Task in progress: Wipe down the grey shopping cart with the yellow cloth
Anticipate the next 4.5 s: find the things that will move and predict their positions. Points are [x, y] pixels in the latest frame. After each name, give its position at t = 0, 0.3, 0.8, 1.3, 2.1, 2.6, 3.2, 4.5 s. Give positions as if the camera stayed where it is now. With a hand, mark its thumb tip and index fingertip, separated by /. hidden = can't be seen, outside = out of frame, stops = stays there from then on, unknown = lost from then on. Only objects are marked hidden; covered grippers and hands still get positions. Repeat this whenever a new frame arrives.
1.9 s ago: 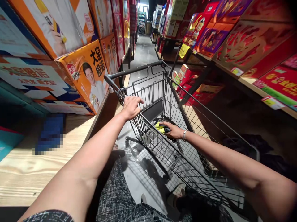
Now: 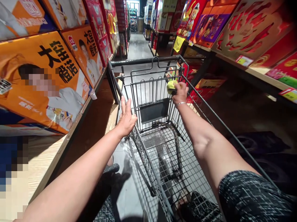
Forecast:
grey wire shopping cart: [169, 134] [168, 133] [167, 132] [172, 137] [173, 137] [175, 140] [183, 145] [170, 139]
yellow cloth: [172, 86] [171, 107] [155, 94] [145, 126] [158, 129] [145, 138] [162, 140] [163, 149]
left hand: [134, 115]/[131, 97] [134, 116]/[132, 97] [135, 115]/[130, 96] [138, 114]/[132, 96] [140, 114]/[133, 96] [140, 114]/[132, 96] [153, 135]/[156, 129] [151, 119]/[149, 117]
right hand: [175, 96]/[174, 85] [172, 114]/[171, 106] [157, 102]/[155, 91] [150, 132]/[143, 129] [161, 132]/[157, 130] [148, 148]/[143, 140] [164, 149]/[160, 143] [171, 156]/[164, 153]

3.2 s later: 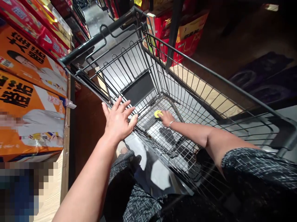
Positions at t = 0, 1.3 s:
grey wire shopping cart: [167, 111] [155, 111]
yellow cloth: [158, 114] [162, 122]
left hand: [136, 115]/[138, 109] [128, 101]/[128, 100]
right hand: [163, 121]/[158, 117] [171, 124]/[164, 125]

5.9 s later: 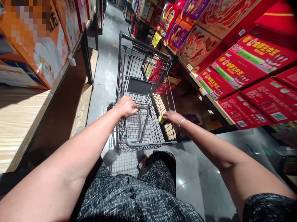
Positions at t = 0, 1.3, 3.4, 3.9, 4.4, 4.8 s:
grey wire shopping cart: [143, 105] [145, 103] [142, 99] [143, 102] [147, 106] [156, 109]
yellow cloth: [161, 118] hidden hidden [116, 118] [122, 116] [132, 123]
left hand: [138, 109]/[137, 110] [123, 112]/[119, 97] [117, 95]/[113, 86] [118, 97]/[116, 92] [105, 100]/[121, 99] [138, 107]/[136, 110]

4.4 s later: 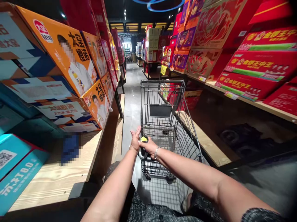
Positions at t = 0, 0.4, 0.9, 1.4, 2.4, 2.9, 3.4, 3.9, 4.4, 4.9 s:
grey wire shopping cart: [163, 128] [172, 129] [176, 131] [184, 132] [187, 131] [188, 134] [186, 135] [181, 133] [177, 134] [174, 130]
yellow cloth: [144, 141] [153, 145] [169, 148] [219, 157] [250, 144] [174, 121] [158, 119] [147, 120] [151, 132] [134, 130]
left hand: [130, 130]/[142, 126] [155, 130]/[155, 133] [167, 134]/[163, 137] [212, 157]/[198, 146] [152, 117]/[152, 118] [162, 138]/[162, 127] [155, 130]/[150, 122] [138, 129]/[143, 125] [120, 127]/[137, 120] [121, 128]/[137, 121]
right hand: [137, 142]/[142, 139] [150, 154]/[152, 145] [172, 157]/[169, 150] [234, 171]/[224, 163] [254, 151]/[244, 149] [179, 129]/[180, 115] [158, 131]/[157, 115] [143, 130]/[146, 115] [154, 140]/[151, 139] [136, 138]/[131, 135]

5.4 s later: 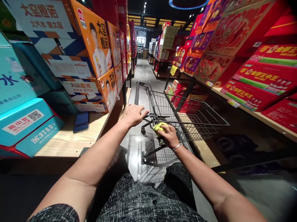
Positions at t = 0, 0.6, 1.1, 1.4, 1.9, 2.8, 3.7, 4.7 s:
grey wire shopping cart: [174, 118] [174, 116] [173, 119] [166, 121] [155, 118] [151, 117] [154, 116] [155, 117]
yellow cloth: [160, 128] [169, 128] [160, 120] [191, 127] [144, 120] [148, 145] [154, 141] [152, 121]
left hand: [149, 110]/[145, 111] [154, 122]/[153, 114] [149, 114]/[143, 117] [139, 115]/[133, 118] [132, 120]/[130, 121] [132, 123]/[131, 123] [142, 132]/[142, 120] [143, 129]/[141, 120]
right hand: [161, 132]/[157, 131] [170, 133]/[166, 130] [161, 126]/[159, 122] [188, 132]/[187, 127] [145, 129]/[141, 122] [148, 148]/[146, 148] [155, 144]/[152, 143] [155, 126]/[151, 122]

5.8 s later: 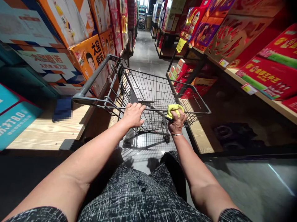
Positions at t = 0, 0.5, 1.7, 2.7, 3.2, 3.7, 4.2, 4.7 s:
yellow cloth: [174, 111] [156, 130] [174, 118] [176, 121] [180, 122] [185, 119] [174, 104] [190, 110]
right hand: [169, 117]/[167, 112] [157, 135]/[153, 131] [171, 121]/[171, 118] [174, 120]/[180, 119] [174, 123]/[175, 122] [181, 117]/[188, 115] [174, 114]/[171, 105] [187, 114]/[188, 108]

